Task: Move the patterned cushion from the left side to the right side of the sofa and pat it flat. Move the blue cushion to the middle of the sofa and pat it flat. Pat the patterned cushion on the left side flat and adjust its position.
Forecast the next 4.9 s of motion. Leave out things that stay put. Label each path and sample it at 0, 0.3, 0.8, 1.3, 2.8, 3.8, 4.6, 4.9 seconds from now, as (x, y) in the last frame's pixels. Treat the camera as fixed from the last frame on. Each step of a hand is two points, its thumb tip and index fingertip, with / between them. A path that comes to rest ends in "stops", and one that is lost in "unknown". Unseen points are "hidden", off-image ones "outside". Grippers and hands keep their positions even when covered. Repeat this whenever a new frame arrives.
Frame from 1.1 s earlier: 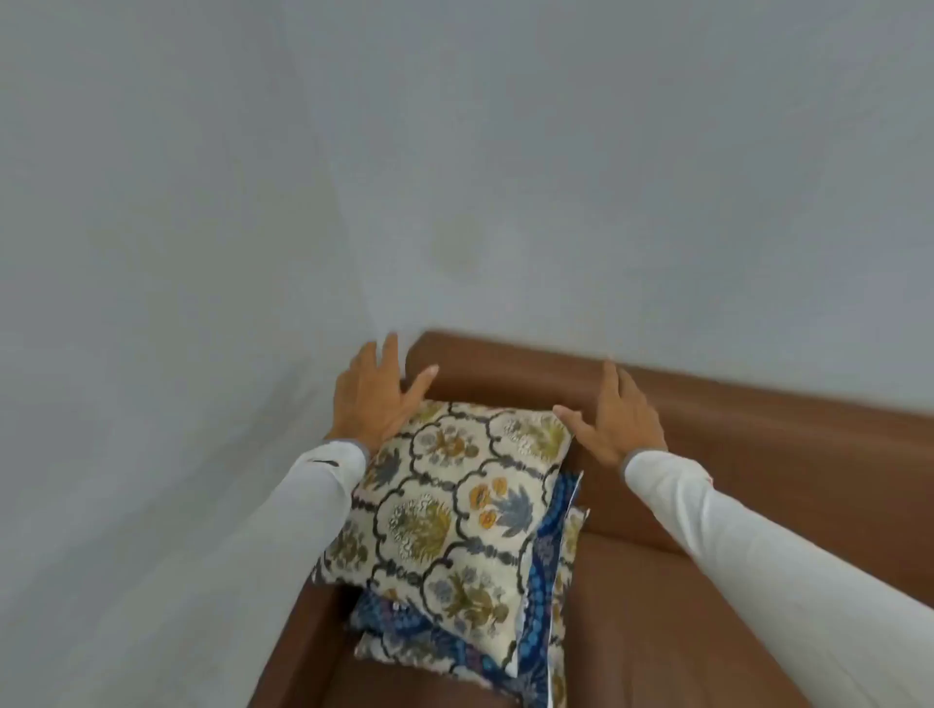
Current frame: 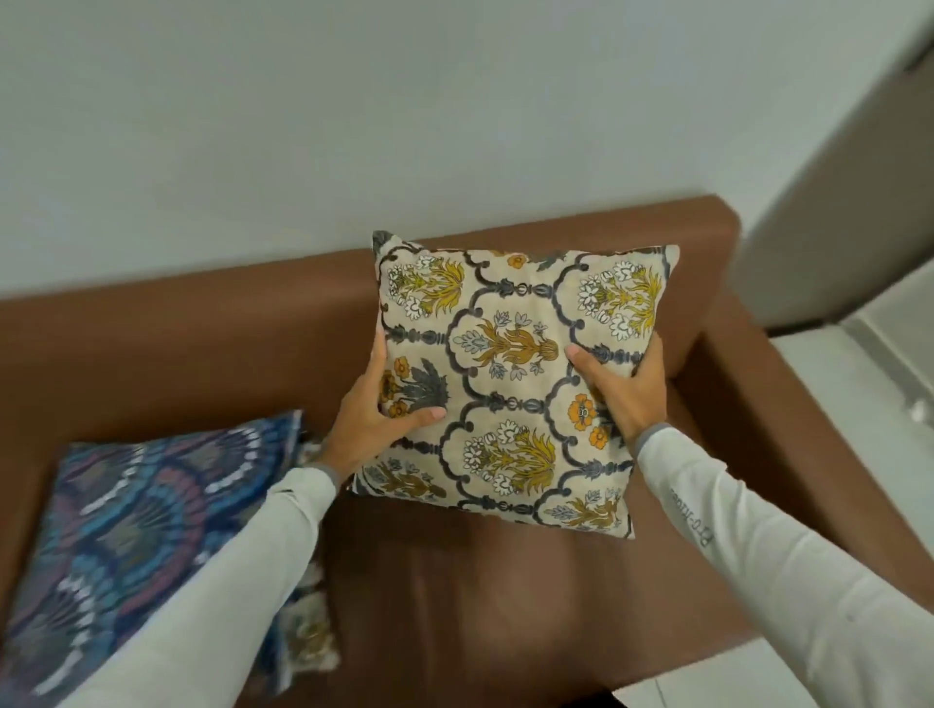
cream floral patterned cushion: (511, 382) (711, 384) (710, 402) (628, 417) stops
blue fan-patterned cushion: (153, 540) (153, 540) (153, 540) (153, 540) (410, 426) (436, 411) (436, 411) (423, 426)
cream floral patterned cushion: (304, 620) (304, 620) (304, 620) (304, 620) (304, 620) (208, 494) (81, 539) (81, 539)
left hand: (443, 415)/(384, 326) (655, 403)/(617, 328) (648, 407)/(622, 356) (357, 473)/(318, 419) (340, 491)/(291, 453) (36, 635)/outside (268, 476)/(201, 454) (349, 433)/(320, 411)
right hand: (564, 348)/(624, 319) (752, 377)/(824, 355) (743, 403)/(826, 382) (420, 455)/(451, 383) (401, 462)/(422, 399) (123, 547)/(137, 440) (313, 432)/(344, 365) (460, 377)/(511, 362)

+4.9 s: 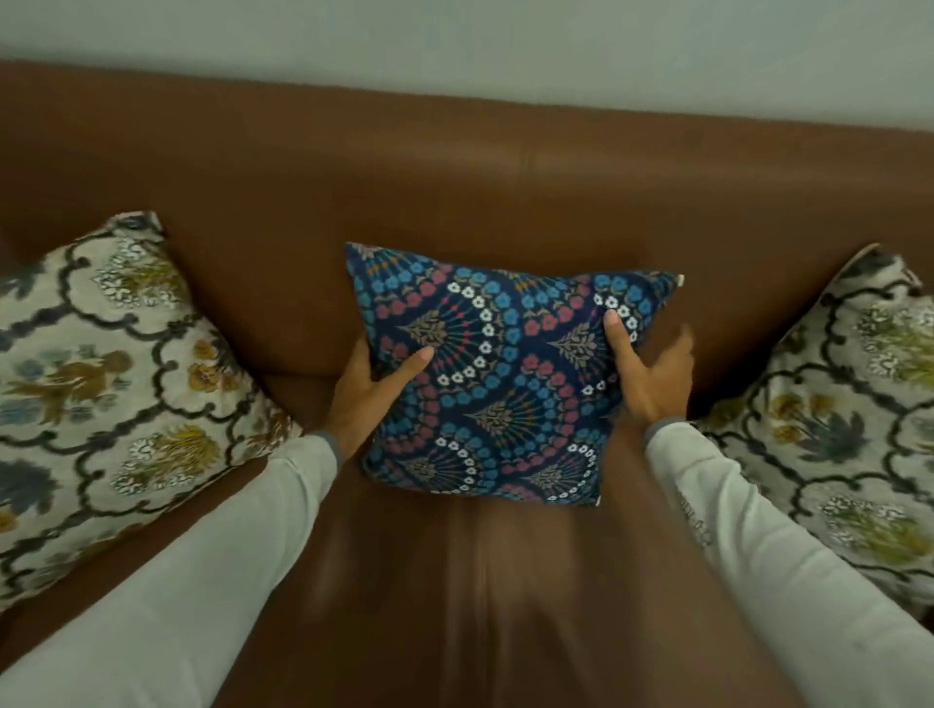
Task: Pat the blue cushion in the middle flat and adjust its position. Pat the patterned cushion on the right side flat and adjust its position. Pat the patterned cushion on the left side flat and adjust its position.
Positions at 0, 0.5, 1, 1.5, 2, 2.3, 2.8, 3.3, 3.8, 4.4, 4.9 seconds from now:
cream floral patterned cushion: (854, 431) (854, 431) (854, 431) (854, 431) outside outside outside outside outside hidden hidden
blue fan-patterned cushion: (499, 380) (513, 362) (501, 364) (471, 348) stops
cream floral patterned cushion: (109, 394) (109, 394) (109, 394) (109, 394) (109, 394) (109, 394) (109, 394) (109, 394) (109, 394) (199, 394) (233, 365)
left hand: (436, 351)/(397, 318) (452, 338)/(405, 300) (439, 339)/(401, 305) (633, 375)/(604, 285) (929, 387)/(858, 301) outside/(923, 295) outside/(910, 294) outside (418, 293)/(357, 178) outside (15, 487)/outside
right hand: (604, 316)/(667, 319) (615, 301)/(627, 301) (603, 311)/(622, 313) (701, 361)/(777, 313) outside outside outside outside (536, 261)/(602, 163) (89, 413)/(157, 331) (144, 378)/(163, 304)

